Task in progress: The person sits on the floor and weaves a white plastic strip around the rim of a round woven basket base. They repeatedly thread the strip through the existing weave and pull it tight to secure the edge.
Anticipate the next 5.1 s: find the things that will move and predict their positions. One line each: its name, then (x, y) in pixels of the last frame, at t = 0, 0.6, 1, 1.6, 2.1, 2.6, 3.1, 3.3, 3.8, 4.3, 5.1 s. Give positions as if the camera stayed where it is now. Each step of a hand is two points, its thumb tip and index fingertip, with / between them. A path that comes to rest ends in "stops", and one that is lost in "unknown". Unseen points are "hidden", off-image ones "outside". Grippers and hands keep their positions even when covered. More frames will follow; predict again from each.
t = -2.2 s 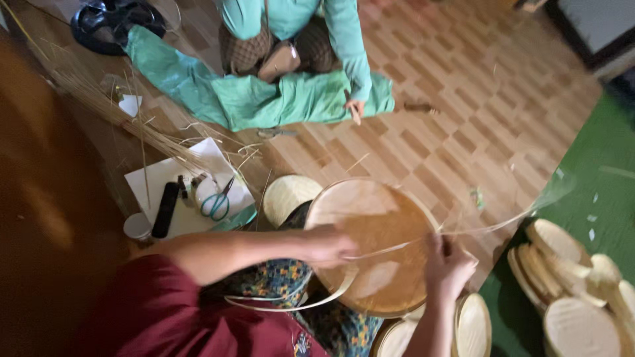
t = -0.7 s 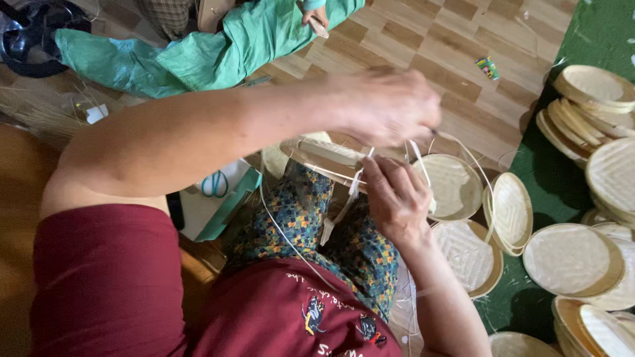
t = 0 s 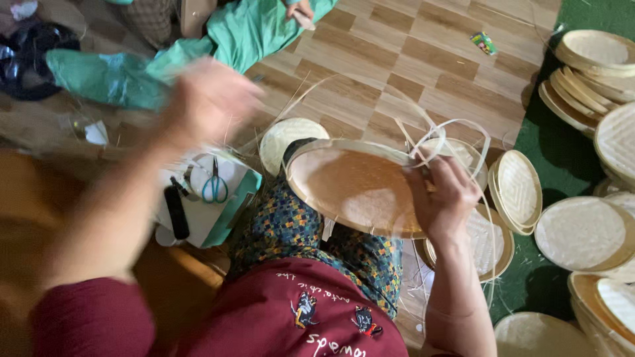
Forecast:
round woven bamboo basket: (359, 188) (345, 195) (346, 197) (340, 196) (339, 197) (346, 195) (346, 192) (343, 192) (337, 194) (354, 179) (355, 183)
long white plastic strip: (407, 107) (370, 198) (372, 172) (379, 184) (372, 191) (361, 170) (385, 179) (388, 175) (380, 160) (375, 145) (380, 160)
left hand: (244, 102)/(247, 95) (363, 209)/(361, 212) (363, 187)/(358, 184) (374, 187)/(369, 185) (340, 173)/(343, 179) (326, 148)/(327, 155) (363, 196)/(369, 173) (371, 186)/(368, 179) (361, 185)/(362, 180) (364, 162)/(363, 158) (350, 174)/(361, 168)
right hand: (410, 167)/(422, 153) (394, 177)/(401, 176) (393, 174)/(403, 175) (369, 194)/(381, 195) (386, 197)/(391, 199) (407, 193)/(409, 198) (388, 194)/(404, 185) (392, 178)/(404, 176) (392, 166)/(393, 168) (400, 144)/(409, 143) (405, 153)/(414, 146)

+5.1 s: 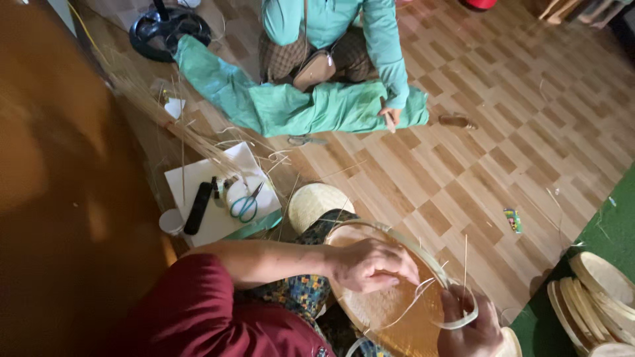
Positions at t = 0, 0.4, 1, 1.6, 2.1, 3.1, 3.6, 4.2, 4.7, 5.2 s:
long white plastic strip: (427, 286) (429, 285) (459, 319) (456, 321) (454, 321) (475, 325) (469, 329) (468, 288) (471, 283) (483, 307)
left hand: (399, 283)/(414, 284) (388, 277)/(405, 279) (451, 294)/(461, 293) (433, 279)/(430, 273) (429, 276)/(424, 268) (425, 282)/(436, 276) (406, 308)/(424, 310) (460, 289)/(451, 289) (456, 291)/(451, 287) (459, 316)/(460, 307)
right hand: (447, 292)/(457, 291) (450, 295)/(459, 293) (443, 292)/(456, 293) (447, 310)/(452, 291) (444, 302)/(451, 287) (456, 290)/(455, 293) (448, 297)/(453, 296) (436, 307)/(439, 305) (457, 318)/(452, 307) (453, 319)/(450, 308)

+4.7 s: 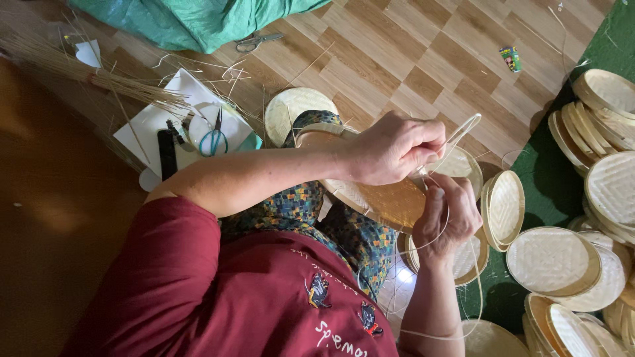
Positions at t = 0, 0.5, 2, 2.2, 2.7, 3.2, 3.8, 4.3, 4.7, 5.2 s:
long white plastic strip: (451, 141) (465, 162) (463, 112) (462, 124) (461, 195) (469, 152) (445, 122) (447, 125) (444, 132) (439, 130)
left hand: (437, 154)/(431, 152) (441, 179)/(442, 169) (441, 133)/(435, 138) (442, 141)/(435, 144) (421, 199)/(417, 196) (439, 167)/(430, 166) (400, 190)/(398, 183) (406, 188)/(416, 188) (402, 174)/(410, 175) (404, 176)/(408, 169)
right hand: (441, 181)/(435, 172) (437, 184)/(433, 174) (429, 196)/(418, 181) (429, 186)/(432, 169) (417, 181)/(426, 183) (415, 187)/(412, 187) (412, 177)/(412, 172) (418, 174)/(426, 178) (415, 172)/(422, 178) (415, 170)/(420, 176)

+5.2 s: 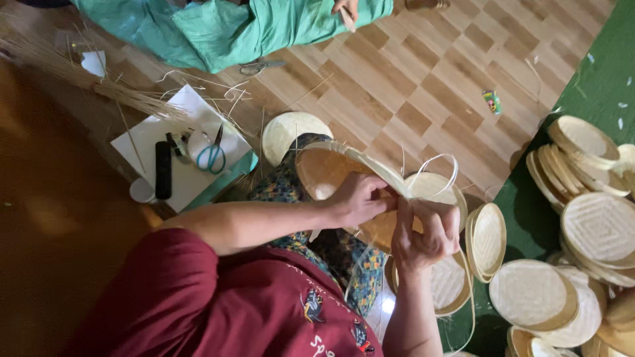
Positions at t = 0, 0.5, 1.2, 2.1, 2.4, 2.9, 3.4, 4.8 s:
round woven bamboo basket: (357, 196) (356, 201) (353, 202) (353, 203) (359, 203) (357, 204) (343, 190) (358, 197)
long white plastic strip: (429, 164) (350, 273) (356, 250) (359, 241) (372, 238) (458, 180) (510, 172) (345, 166)
left hand: (396, 204)/(399, 198) (377, 252)/(374, 250) (389, 217)/(394, 218) (383, 225)/(375, 226) (385, 233)/(393, 227) (433, 176)/(416, 176) (507, 123)/(485, 127) (319, 162)/(316, 155)
right hand: (407, 199)/(412, 204) (408, 200)/(411, 209) (401, 204)/(414, 196) (402, 201)/(411, 193) (411, 208)/(420, 202) (401, 210)/(406, 209) (388, 188)/(390, 186) (395, 226)/(399, 226)

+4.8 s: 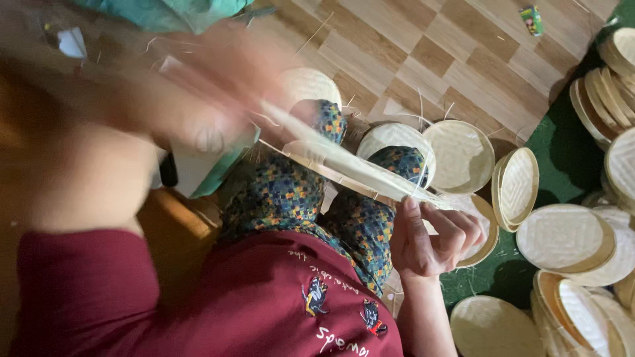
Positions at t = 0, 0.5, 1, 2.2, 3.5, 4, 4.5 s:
round woven bamboo basket: (357, 171) (358, 182) (362, 175) (344, 183) (365, 168) (372, 160) (381, 153)
long white plastic strip: (327, 147) (407, 191) (335, 143) (411, 195) (390, 102) (366, 51) (350, 5)
left hand: (294, 147)/(292, 138) (377, 189)/(382, 170) (100, 2)/outside (383, 183)/(379, 176) (369, 74)/(374, 85) outside outside
right hand: (402, 198)/(405, 201) (402, 201)/(402, 203) (400, 197)/(399, 201) (388, 192)/(387, 190) (435, 153)/(432, 131) (427, 130)/(421, 128) (451, 114)/(449, 111)

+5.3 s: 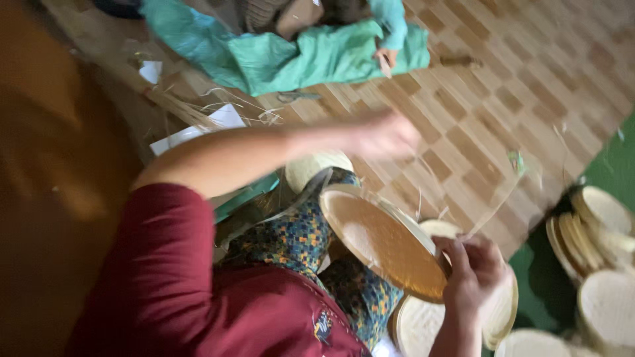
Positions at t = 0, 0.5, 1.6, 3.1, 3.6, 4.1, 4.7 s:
round woven bamboo basket: (387, 244) (389, 249) (385, 237) (387, 239) (386, 246) (395, 237) (402, 242)
long white plastic strip: (491, 208) (461, 236) (510, 203) (415, 184) (504, 232) (418, 149) (365, 167)
left hand: (407, 152)/(395, 155) (450, 216)/(476, 215) (402, 130)/(397, 130) (256, 56)/(251, 60) (460, 231)/(451, 227) (319, 74)/(322, 72) (198, 84)/(196, 84)
right hand: (457, 241)/(460, 239) (445, 247)/(445, 243) (449, 227)/(460, 225) (461, 225)/(471, 216) (457, 233)/(453, 236) (483, 224)/(476, 229) (493, 243)/(491, 249)

